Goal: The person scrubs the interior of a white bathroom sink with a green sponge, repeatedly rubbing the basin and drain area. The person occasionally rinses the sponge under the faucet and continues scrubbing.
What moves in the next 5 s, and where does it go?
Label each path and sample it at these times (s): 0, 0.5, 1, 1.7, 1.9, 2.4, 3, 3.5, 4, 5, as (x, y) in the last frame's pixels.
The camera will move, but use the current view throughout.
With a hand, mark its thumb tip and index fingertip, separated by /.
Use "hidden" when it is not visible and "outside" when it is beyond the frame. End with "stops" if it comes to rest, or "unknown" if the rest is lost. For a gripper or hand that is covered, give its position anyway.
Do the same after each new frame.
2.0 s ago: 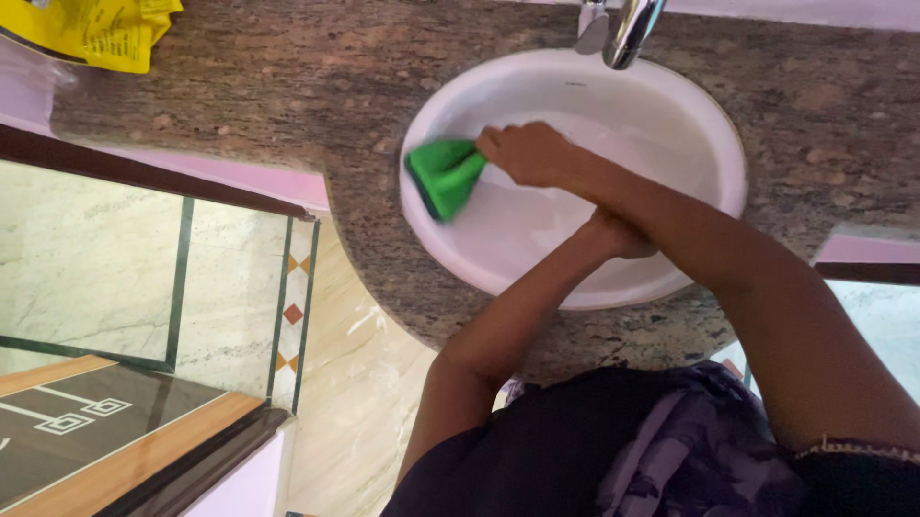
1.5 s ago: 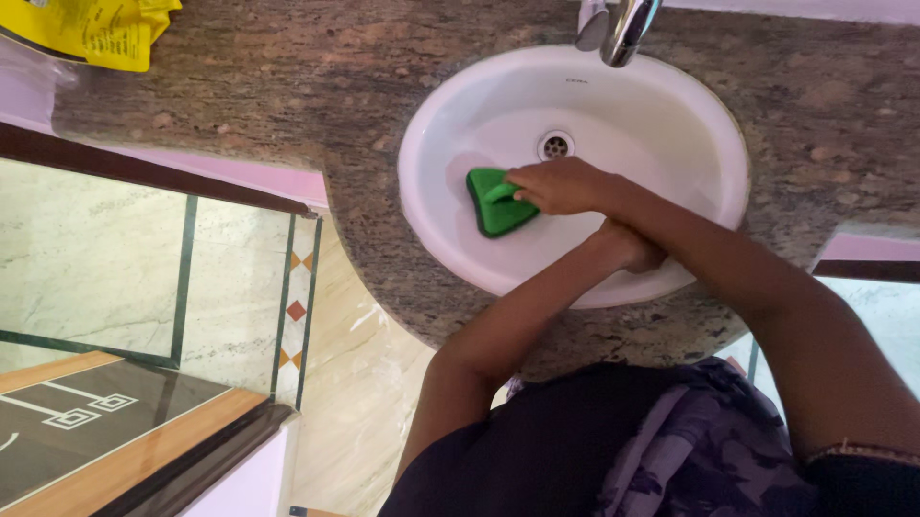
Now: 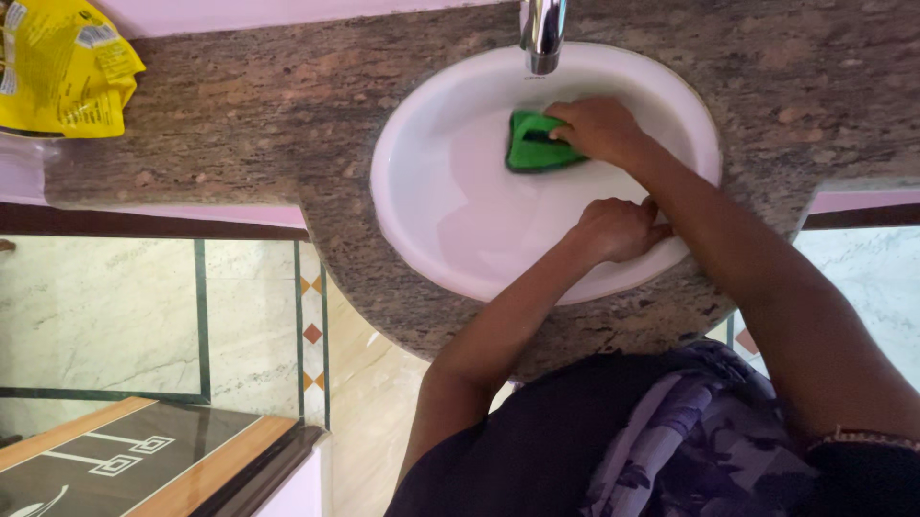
green scrub sponge with handle: (540, 142) (549, 147) (575, 204) (562, 203) (592, 213) (589, 216) (563, 202) (568, 211) (556, 209) (569, 215)
left hand: (677, 230)/(652, 195) (666, 247)/(654, 237) (574, 162)/(567, 137) (559, 190)/(543, 181) (577, 199)/(573, 195) (572, 202)/(571, 197) (548, 184)/(545, 183) (556, 190)/(553, 187) (554, 192)/(557, 185) (558, 212)/(558, 187)
right hand: (551, 146)/(544, 128) (569, 155)/(559, 138) (584, 176)/(577, 166) (561, 194)/(560, 190) (589, 199)/(590, 200) (590, 196)/(593, 188) (563, 191)/(565, 182) (572, 199)/(579, 194) (565, 195)/(580, 190) (586, 214)/(584, 196)

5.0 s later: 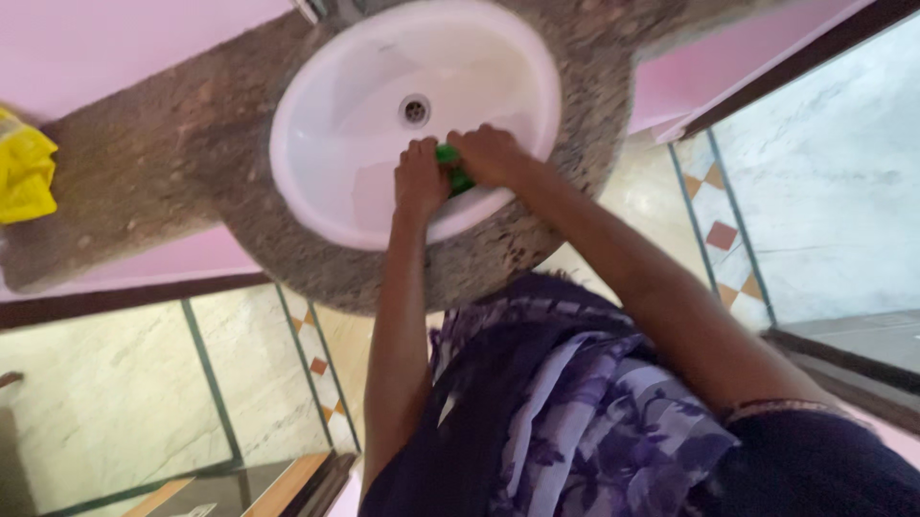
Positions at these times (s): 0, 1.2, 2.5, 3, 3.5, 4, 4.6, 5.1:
green scrub sponge with handle: (453, 168) (464, 175) (448, 166) (450, 163) (451, 165) (431, 155) (429, 157) (410, 162)
left hand: (443, 168)/(435, 144) (454, 184)/(432, 145) (455, 178)/(422, 134) (448, 171)/(417, 130) (418, 162)/(420, 142) (406, 168)/(396, 138) (403, 157)/(401, 146) (384, 166)/(383, 138)
right hand: (466, 162)/(459, 146) (515, 131)/(522, 107) (586, 289)/(572, 278) (513, 247)/(517, 246) (449, 160)/(445, 147) (436, 147)/(424, 130) (436, 152)/(429, 131) (412, 159)/(425, 146)

